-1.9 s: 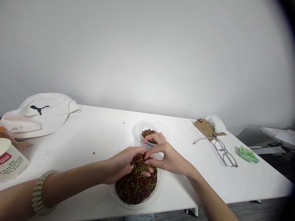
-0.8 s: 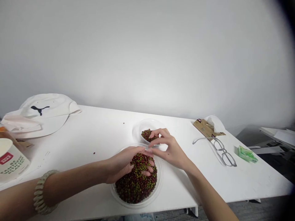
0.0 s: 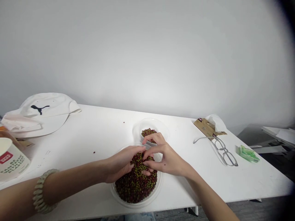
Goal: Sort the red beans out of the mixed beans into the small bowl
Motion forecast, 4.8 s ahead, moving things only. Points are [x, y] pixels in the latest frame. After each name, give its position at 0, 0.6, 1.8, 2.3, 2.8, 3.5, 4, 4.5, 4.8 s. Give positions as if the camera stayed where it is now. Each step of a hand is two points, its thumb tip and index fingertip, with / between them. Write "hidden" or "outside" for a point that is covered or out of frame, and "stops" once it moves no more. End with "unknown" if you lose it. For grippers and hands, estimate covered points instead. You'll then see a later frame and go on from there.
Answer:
right hand: [147, 163]/[145, 163] [146, 162]/[145, 164] [148, 160]/[146, 158] [148, 161]/[147, 162] [149, 161]/[149, 162] [156, 135]/[154, 135] [154, 139]/[151, 138] [150, 148]/[147, 146] [149, 149]/[146, 148]

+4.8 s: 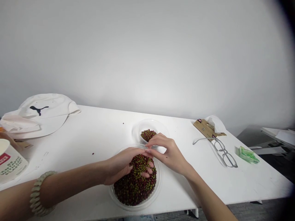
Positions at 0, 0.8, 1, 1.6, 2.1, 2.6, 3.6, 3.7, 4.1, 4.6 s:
right hand: [148, 151]/[146, 150] [148, 151]/[145, 150] [148, 151]/[145, 150] [148, 151]/[145, 151] [149, 151]/[145, 152] [149, 154]/[145, 149] [147, 163]/[144, 168] [147, 163]/[144, 167] [146, 165]/[141, 163] [145, 182]/[143, 178]

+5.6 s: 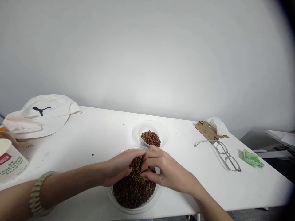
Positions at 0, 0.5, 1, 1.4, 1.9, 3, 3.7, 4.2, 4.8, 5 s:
right hand: [144, 176]/[145, 176] [144, 176]/[145, 177] [144, 177]/[145, 177] [144, 176]/[145, 178] [144, 176]/[144, 176] [148, 169]/[143, 166] [147, 166]/[145, 169] [146, 167]/[146, 170] [155, 158]/[152, 158] [169, 136]/[168, 136]

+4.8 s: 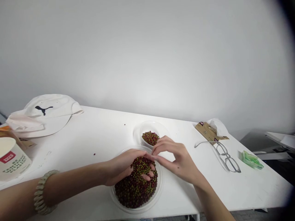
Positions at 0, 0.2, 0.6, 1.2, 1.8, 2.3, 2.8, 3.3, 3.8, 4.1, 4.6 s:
left hand: [150, 157]/[156, 166] [150, 157]/[156, 164] [149, 155]/[155, 164] [149, 155]/[157, 167] [149, 156]/[156, 162] [148, 153]/[153, 164] [148, 154]/[155, 166] [149, 156]/[156, 163] [147, 149]/[154, 162] [148, 153]/[155, 165] [148, 153]/[155, 167]
right hand: [156, 157]/[154, 158] [170, 137]/[169, 136] [152, 152]/[150, 150] [148, 162]/[147, 165] [166, 133]/[163, 132] [146, 168]/[146, 167] [147, 163]/[147, 166] [162, 135]/[161, 134] [151, 153]/[150, 153] [148, 168]/[148, 169] [149, 163]/[147, 164]

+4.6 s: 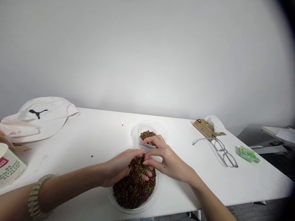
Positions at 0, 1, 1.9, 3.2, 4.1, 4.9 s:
right hand: [146, 162]/[145, 164] [159, 133]/[159, 135] [142, 168]/[141, 166] [159, 134]/[156, 133] [145, 166]/[144, 168] [145, 164]/[144, 168]

